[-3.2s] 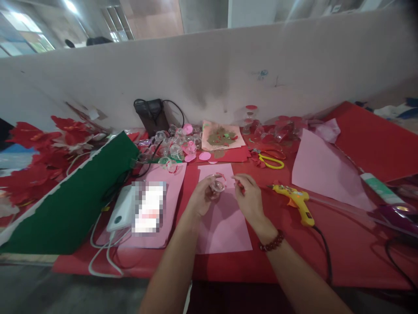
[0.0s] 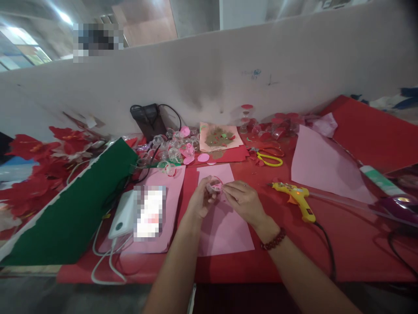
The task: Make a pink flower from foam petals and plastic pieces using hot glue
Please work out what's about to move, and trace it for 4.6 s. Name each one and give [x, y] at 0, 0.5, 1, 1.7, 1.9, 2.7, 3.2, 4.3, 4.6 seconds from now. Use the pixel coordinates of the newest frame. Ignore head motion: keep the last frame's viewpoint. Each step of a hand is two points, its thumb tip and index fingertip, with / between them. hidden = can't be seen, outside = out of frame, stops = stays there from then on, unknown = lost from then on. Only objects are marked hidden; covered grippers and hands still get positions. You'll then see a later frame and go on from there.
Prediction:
left hand: [211, 176]/[218, 182] [213, 177]/[220, 184] [214, 178]/[220, 188] [213, 178]/[218, 185] [212, 177]/[215, 190] [215, 178]/[216, 189] [216, 180]/[218, 190] [218, 180]/[223, 173] [233, 197]/[229, 178]
right hand: [227, 193]/[219, 191] [229, 191]/[224, 196] [240, 180]/[237, 186] [222, 194]/[216, 195] [220, 198]/[214, 197] [223, 196]/[218, 196] [226, 194]/[224, 195] [230, 185]/[227, 184] [230, 186]/[227, 191]

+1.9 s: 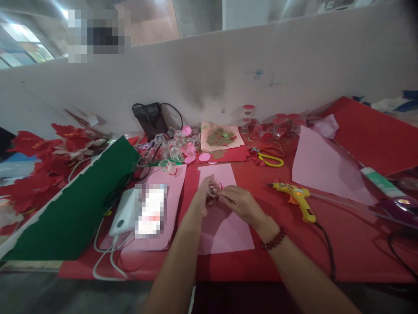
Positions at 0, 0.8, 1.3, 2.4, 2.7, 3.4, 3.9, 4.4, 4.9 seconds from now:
clear plastic piece with pink foam bits: [214, 189] [216, 190] [218, 190] [223, 189] [224, 186] [228, 188] [225, 186] [226, 189] [220, 184]
left hand: [214, 176]/[216, 189] [217, 177]/[217, 189] [218, 179]/[219, 189] [220, 179]/[225, 172] [234, 197]/[230, 177] [235, 195]/[235, 182] [232, 191]/[231, 179] [223, 183]/[227, 180] [214, 177]/[220, 177]
right hand: [222, 197]/[215, 196] [224, 195]/[219, 195] [227, 193]/[225, 194] [231, 184]/[228, 183] [232, 186]/[228, 190] [234, 191]/[230, 194] [234, 188]/[230, 192] [237, 186]/[235, 189] [232, 187]/[227, 183]

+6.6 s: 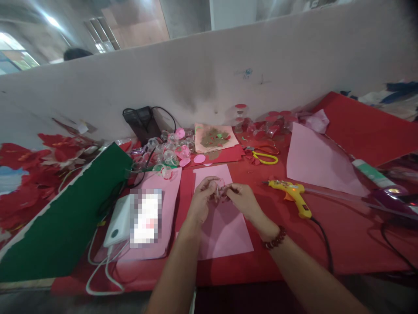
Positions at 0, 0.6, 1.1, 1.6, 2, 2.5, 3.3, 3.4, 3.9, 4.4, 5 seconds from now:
clear plastic piece with pink foam bits: [219, 192] [222, 192] [219, 190] [219, 190] [219, 190] [216, 191] [217, 191] [216, 191] [218, 191] [219, 192] [211, 186]
left hand: [216, 183]/[218, 180] [221, 186]/[222, 183] [214, 182]/[218, 180] [217, 183]/[220, 181] [215, 182]/[219, 179] [212, 180]/[220, 185] [213, 182]/[219, 183] [214, 183]/[219, 184] [214, 183]/[219, 183] [215, 183]/[219, 182] [206, 178]/[212, 179]
right hand: [226, 190]/[221, 194] [227, 191]/[226, 196] [225, 190]/[223, 195] [227, 192]/[225, 196] [225, 188]/[223, 193] [233, 186]/[229, 190] [224, 189]/[223, 199] [225, 191]/[224, 200] [226, 191]/[223, 197] [225, 189]/[223, 197] [232, 185]/[228, 183]

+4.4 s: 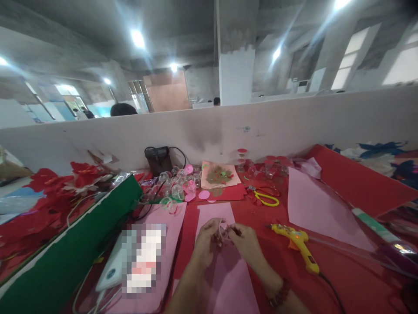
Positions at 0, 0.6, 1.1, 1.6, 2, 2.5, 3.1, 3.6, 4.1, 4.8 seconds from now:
clear plastic piece with pink foam bits: [223, 231] [216, 225] [219, 228] [221, 230] [216, 228] [217, 228] [216, 227] [217, 229] [217, 230] [222, 227]
left hand: [220, 222]/[224, 221] [212, 215]/[217, 216] [215, 217]/[220, 218] [217, 216]/[222, 222] [211, 212]/[220, 222] [213, 214]/[221, 224] [214, 215]/[217, 227] [218, 217]/[220, 229] [216, 217]/[218, 230] [224, 229]/[222, 218]
right hand: [229, 229]/[227, 238] [236, 225]/[232, 222] [229, 226]/[226, 227] [230, 231]/[227, 234] [236, 224]/[233, 228] [224, 235]/[217, 234] [230, 227]/[226, 227] [225, 236]/[219, 241] [232, 228]/[227, 229] [228, 228]/[225, 233]

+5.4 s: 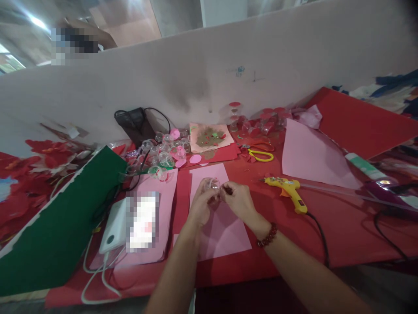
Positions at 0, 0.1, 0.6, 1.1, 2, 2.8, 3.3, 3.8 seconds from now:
left hand: [218, 192]/[216, 182] [217, 190]/[215, 182] [209, 182]/[213, 183] [215, 188]/[214, 187] [204, 177]/[212, 187] [219, 184]/[221, 189] [214, 182]/[217, 180] [218, 186]/[219, 187]
right hand: [223, 192]/[220, 196] [223, 192]/[220, 194] [222, 188]/[219, 187] [222, 193]/[219, 197] [226, 183]/[222, 180] [224, 185]/[220, 186] [229, 179]/[228, 179] [225, 185]/[219, 185]

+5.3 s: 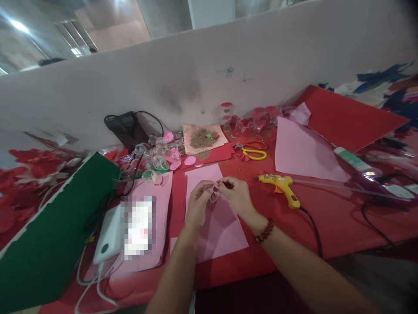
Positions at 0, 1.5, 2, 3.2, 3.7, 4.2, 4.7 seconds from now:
clear plastic piece with pink foam bits: [214, 192] [205, 189] [212, 190] stops
left hand: [212, 190]/[214, 188] [200, 183]/[203, 180] [211, 187]/[213, 186] [211, 188]/[211, 185] [212, 188]/[213, 187] [210, 187]/[211, 185] [213, 190]/[213, 188]
right hand: [219, 185]/[216, 186] [220, 181]/[220, 177] [218, 184]/[214, 187] [217, 184]/[213, 183] [220, 185]/[216, 186] [215, 184]/[213, 181] [219, 186]/[216, 185]

